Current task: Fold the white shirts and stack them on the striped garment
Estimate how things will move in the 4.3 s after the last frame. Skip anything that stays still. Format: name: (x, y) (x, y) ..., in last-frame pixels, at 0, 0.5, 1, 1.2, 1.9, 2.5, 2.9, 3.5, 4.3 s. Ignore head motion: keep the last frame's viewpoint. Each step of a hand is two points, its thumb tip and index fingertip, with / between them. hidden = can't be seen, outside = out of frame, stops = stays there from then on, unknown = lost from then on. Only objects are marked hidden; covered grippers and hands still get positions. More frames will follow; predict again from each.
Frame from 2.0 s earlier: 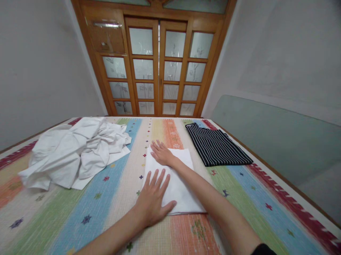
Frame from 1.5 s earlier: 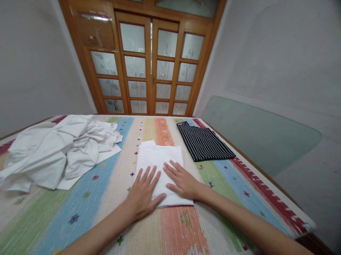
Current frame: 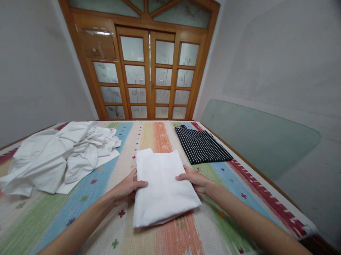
folded white shirt: (162, 184) (185, 156) (203, 132) (203, 139) (199, 138) (200, 139) (198, 139) (198, 139) (201, 142)
left hand: (150, 183)/(148, 169) (170, 160)/(166, 147) (189, 141)/(181, 133) (192, 151)/(185, 144) (198, 159)/(197, 153) (197, 155)/(196, 154) (196, 157)/(195, 154) (195, 158)/(197, 153) (195, 164)/(198, 159)
right hand: (177, 180)/(174, 168) (195, 155)/(195, 142) (211, 136)/(218, 126) (212, 142)/(217, 137) (204, 135)/(208, 130) (204, 134)/(207, 130) (205, 134)/(205, 128) (207, 147)/(209, 143) (206, 149)/(208, 143)

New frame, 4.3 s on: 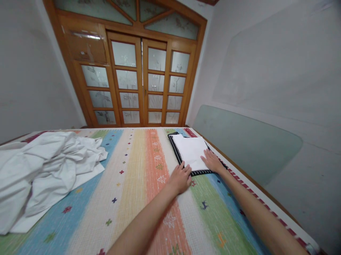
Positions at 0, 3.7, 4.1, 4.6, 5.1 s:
white long-sleeved shirt: (43, 170) (90, 208) (94, 215) (94, 220) (90, 217)
left hand: (190, 178)/(193, 171) (160, 189)/(166, 183) (127, 181)/(127, 168) (129, 182)/(129, 176) unknown

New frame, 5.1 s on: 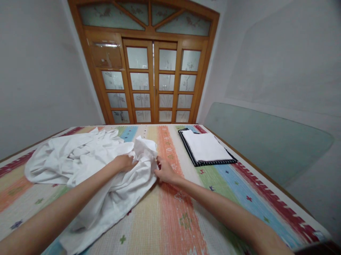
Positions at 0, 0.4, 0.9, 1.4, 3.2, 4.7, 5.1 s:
white long-sleeved shirt: (120, 186) (142, 169) (139, 173) (139, 168) (135, 156) (149, 153) (149, 153)
right hand: (154, 171)/(150, 163) (180, 146)/(175, 139) (156, 198)/(151, 184) (168, 171)/(168, 171) (178, 153)/(175, 147) (212, 120)/(209, 117) (193, 119)/(192, 122)

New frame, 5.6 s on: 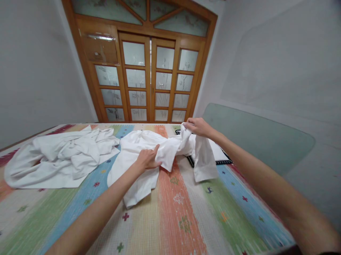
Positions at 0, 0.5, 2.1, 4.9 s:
white long-sleeved shirt: (147, 154) (147, 155) (156, 177) (150, 184)
left hand: (161, 162)/(158, 148) (154, 153)/(154, 153) (196, 216)/(191, 205) unknown
right hand: (184, 124)/(187, 128) (178, 140)/(183, 138) unknown

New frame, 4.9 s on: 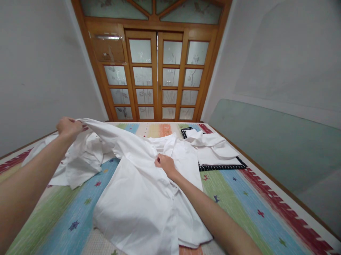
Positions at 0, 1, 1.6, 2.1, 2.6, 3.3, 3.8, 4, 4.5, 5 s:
white long-sleeved shirt: (152, 186) (154, 185) (153, 182) (152, 183) (155, 183) (157, 184) (160, 186) (160, 184) (160, 180) (158, 182)
right hand: (158, 160)/(157, 162) (154, 165)/(156, 167) (154, 165)/(155, 166) (154, 165)/(155, 166) (155, 165)/(156, 167) (160, 164)/(165, 173) (176, 186)/(183, 183) (164, 154)/(166, 156) (162, 139)/(162, 138) (167, 138)/(168, 139)

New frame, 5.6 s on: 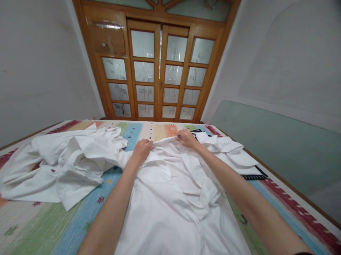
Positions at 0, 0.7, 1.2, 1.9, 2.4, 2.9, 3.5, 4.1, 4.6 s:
white long-sleeved shirt: (170, 191) (170, 191) (170, 191) (169, 191) (166, 192) (164, 187) (166, 182) (166, 187) (167, 197)
left hand: (152, 147)/(153, 145) (155, 141)/(154, 142) (155, 140)/(153, 142) (141, 144)/(140, 145) (145, 145)/(145, 150) (150, 147)/(151, 147) (149, 148)/(149, 151) (149, 151)/(148, 146) (142, 169)/(144, 166)
right hand: (176, 138)/(177, 139) (166, 142)/(166, 143) (164, 141)/(163, 140) (163, 142)/(160, 140) (157, 152)/(155, 145) (161, 147)/(156, 140) (160, 141)/(159, 135) (165, 154)/(162, 147) (197, 214)/(184, 192)

